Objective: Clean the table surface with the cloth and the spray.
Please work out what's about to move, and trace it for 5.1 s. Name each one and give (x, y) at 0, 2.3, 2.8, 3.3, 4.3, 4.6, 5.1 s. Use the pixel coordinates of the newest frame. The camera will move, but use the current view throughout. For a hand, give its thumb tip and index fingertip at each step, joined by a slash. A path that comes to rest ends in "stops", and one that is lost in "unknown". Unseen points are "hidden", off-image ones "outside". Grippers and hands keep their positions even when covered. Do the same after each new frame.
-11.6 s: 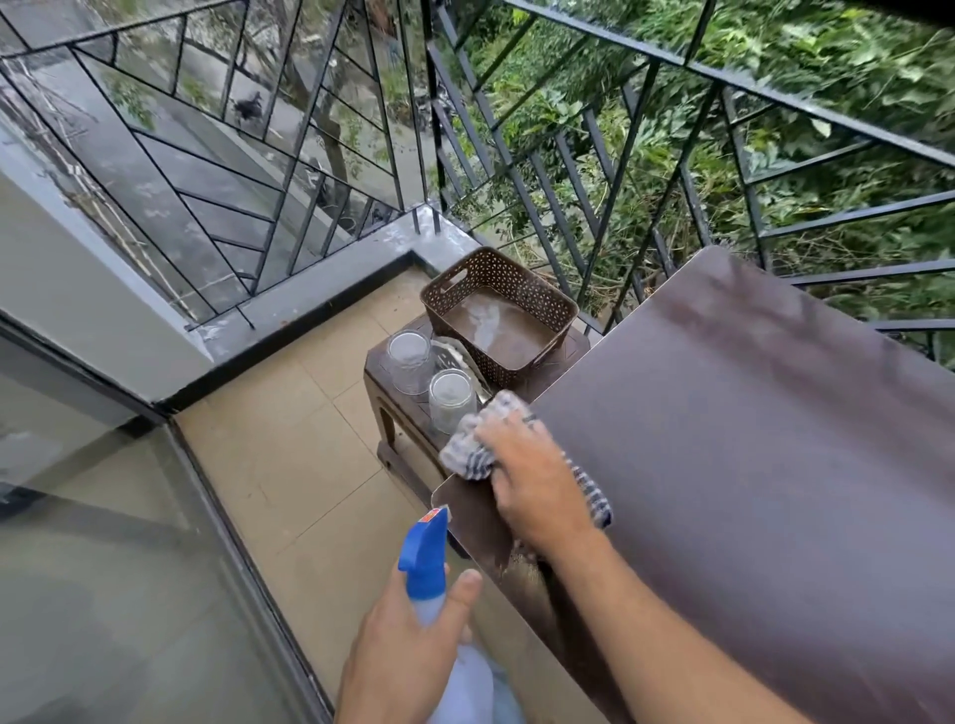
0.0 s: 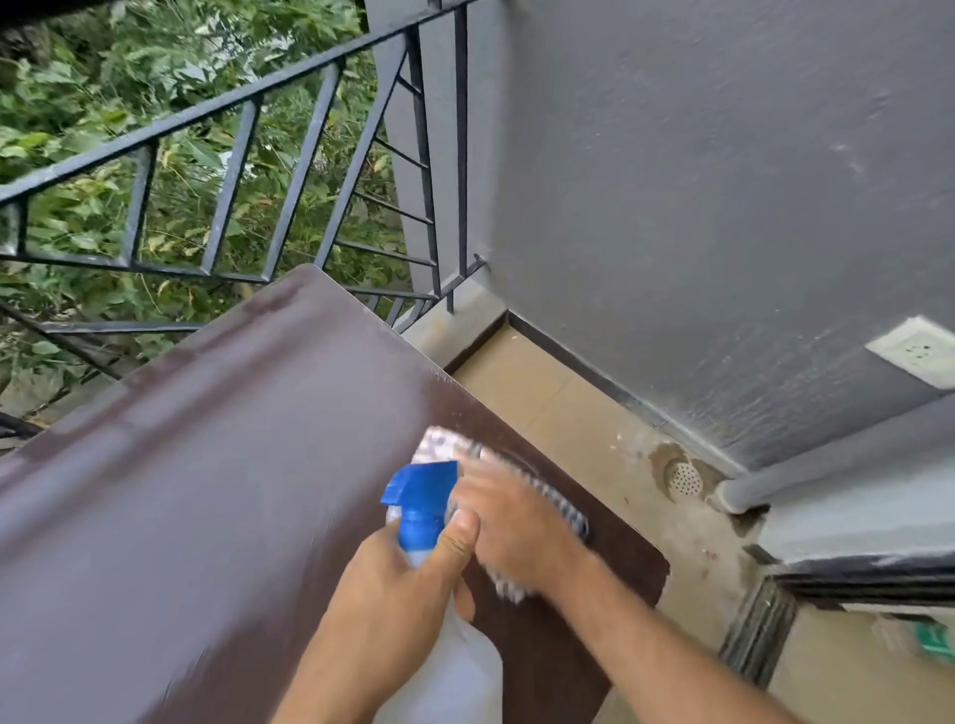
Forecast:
spray bottle with blue nozzle: (440, 627) outside outside outside outside outside hidden
grey checked cloth: (500, 493) hidden (495, 676) (352, 592) outside outside outside
left hand: (456, 499)/(461, 592) outside outside outside outside outside unknown

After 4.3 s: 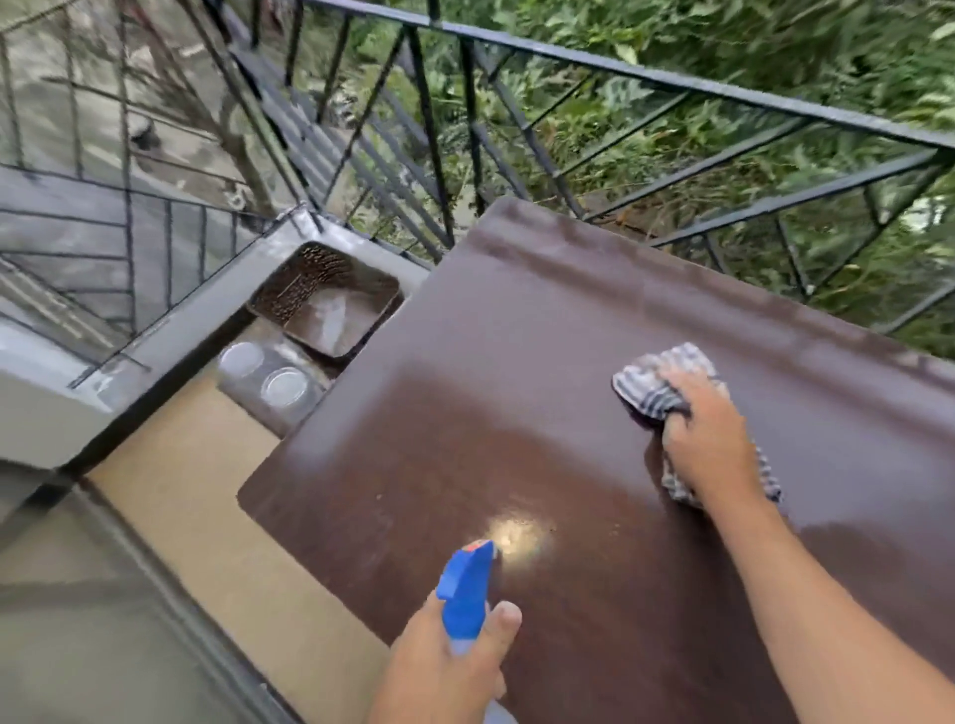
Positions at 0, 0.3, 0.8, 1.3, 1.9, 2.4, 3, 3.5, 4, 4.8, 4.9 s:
spray bottle with blue nozzle: (463, 642) (383, 656) (233, 653) (158, 603) outside outside outside outside (282, 438) (166, 374) (154, 337)
grey checked cloth: (686, 411) (480, 504) (344, 432) (345, 550) (382, 585) (501, 600) (621, 509) (491, 603) (468, 455) (389, 417) (379, 399)
left hand: (515, 605)/(509, 595) (410, 581)/(402, 615) (226, 558)/(241, 604) (130, 486)/(176, 542) (91, 578)/(119, 656) (234, 653)/(255, 715) (216, 717)/outside (249, 643)/(290, 702) (293, 391)/(331, 421) (167, 256)/(209, 321) (129, 230)/(195, 280)
right hand: (684, 417)/(664, 372) (483, 529)/(430, 488) (336, 443)/(299, 411) (337, 578)/(273, 553) (379, 602)/(316, 592) (498, 639)/(443, 592) (621, 529)/(585, 478) (500, 629)/(432, 589) (455, 453)/(425, 418) (375, 371)/(363, 376) (347, 362)/(353, 358)

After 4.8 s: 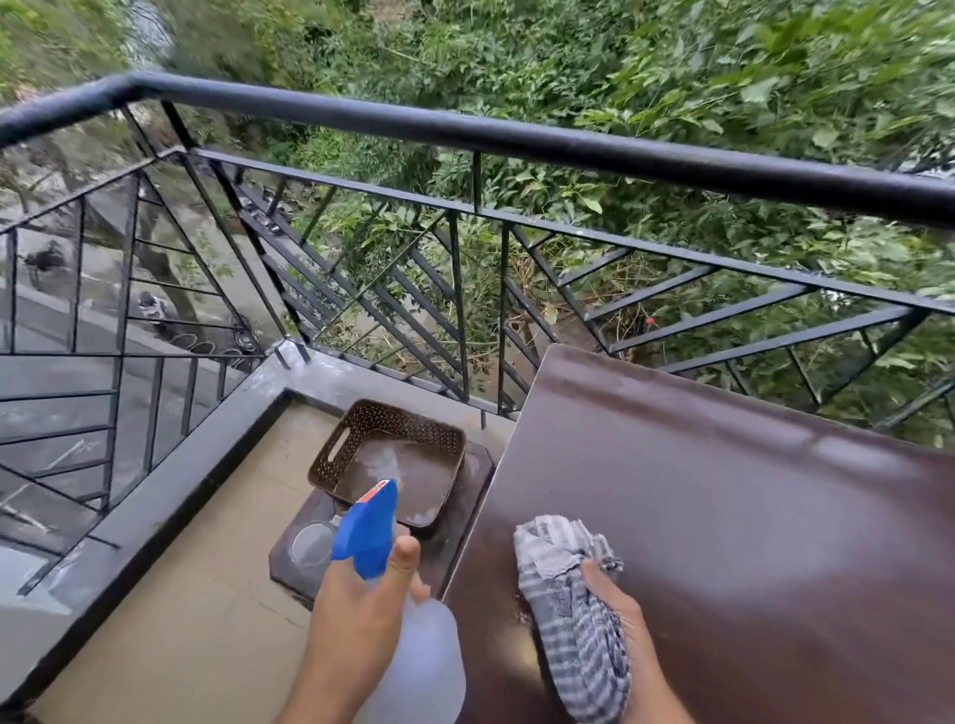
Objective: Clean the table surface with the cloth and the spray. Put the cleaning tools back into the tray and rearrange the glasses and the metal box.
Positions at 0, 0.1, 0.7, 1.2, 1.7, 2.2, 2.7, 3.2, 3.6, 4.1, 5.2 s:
spray bottle with blue nozzle: (400, 634) (385, 597) (354, 442) (352, 451) (360, 460) (356, 464) stops
grey checked cloth: (571, 612) (554, 594) (426, 464) (408, 480) (414, 487) (408, 471) stops
clear drinking glass: (313, 548) (313, 548) (313, 548) (313, 548) (313, 548) (313, 548) (313, 548) (319, 552) (314, 550) (316, 482) (695, 548)
clear drinking glass: (378, 578) (378, 578) (378, 578) (378, 578) (378, 578) (378, 578) (378, 578) (376, 576) (374, 577) (419, 493) outside
left hand: (413, 513)/(421, 559) (387, 498)/(396, 515) (357, 403)/(356, 402) (363, 417)/(355, 423) (365, 447)/(362, 433) (358, 468)/(352, 432) (321, 550)/(306, 497) (330, 584)/(309, 523) (327, 570)/(314, 522) (333, 515)/(308, 466) (765, 601)/(695, 515)
right hand: (569, 573)/(540, 573) (535, 566)/(518, 552) (403, 437)/(422, 447) (392, 448)/(403, 459) (412, 468)/(431, 456) (400, 461)/(418, 438) (387, 528)/(416, 528) (327, 582)/(397, 550) (334, 586)/(388, 547) (372, 504)/(433, 473) (903, 632)/outside

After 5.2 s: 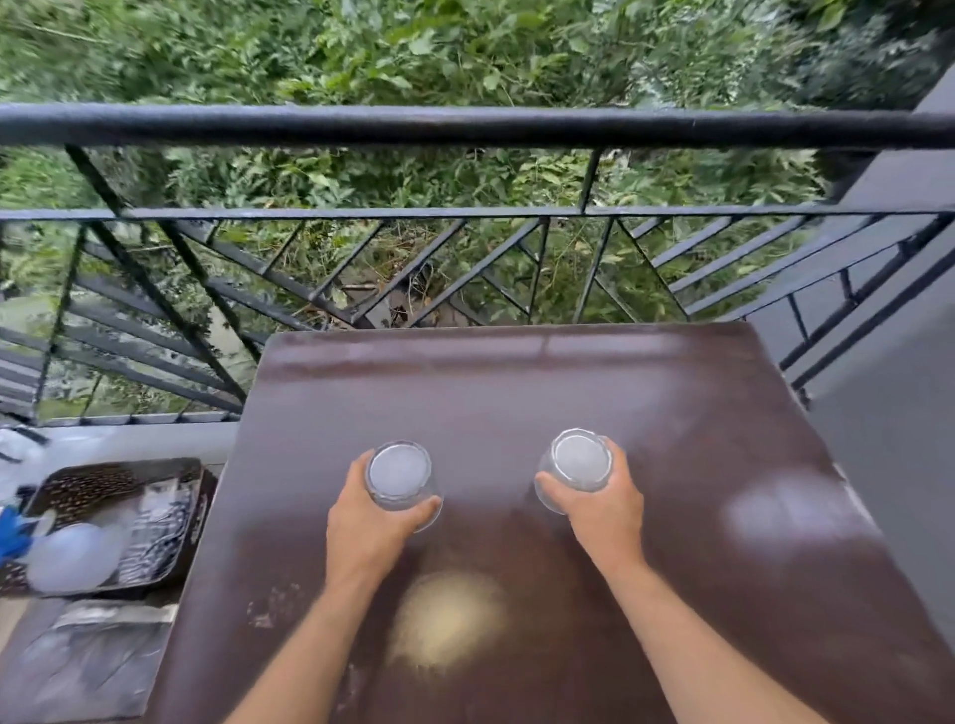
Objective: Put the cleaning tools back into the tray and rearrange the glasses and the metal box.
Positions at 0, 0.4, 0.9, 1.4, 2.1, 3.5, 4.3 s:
clear drinking glass: (403, 481) (429, 476) (433, 481) (439, 479) hidden (487, 483) (487, 483)
clear drinking glass: (575, 469) (589, 476) (585, 479) (588, 481) (617, 482) stops
thin shiny metal box: (116, 614) (116, 614) (116, 614) (116, 614) (116, 614) (106, 617) (39, 588)
left hand: (438, 503)/(382, 454) (465, 499)/(417, 449) (471, 503)/(424, 452) (478, 509)/(428, 447) (195, 503)/(170, 477) (62, 636)/(75, 607) outside
right hand: (539, 479)/(588, 442) (560, 483)/(605, 448) (557, 487)/(602, 447) (553, 494)/(607, 442) (341, 408)/(361, 380) (120, 622)/(140, 589) (60, 590)/(68, 553)

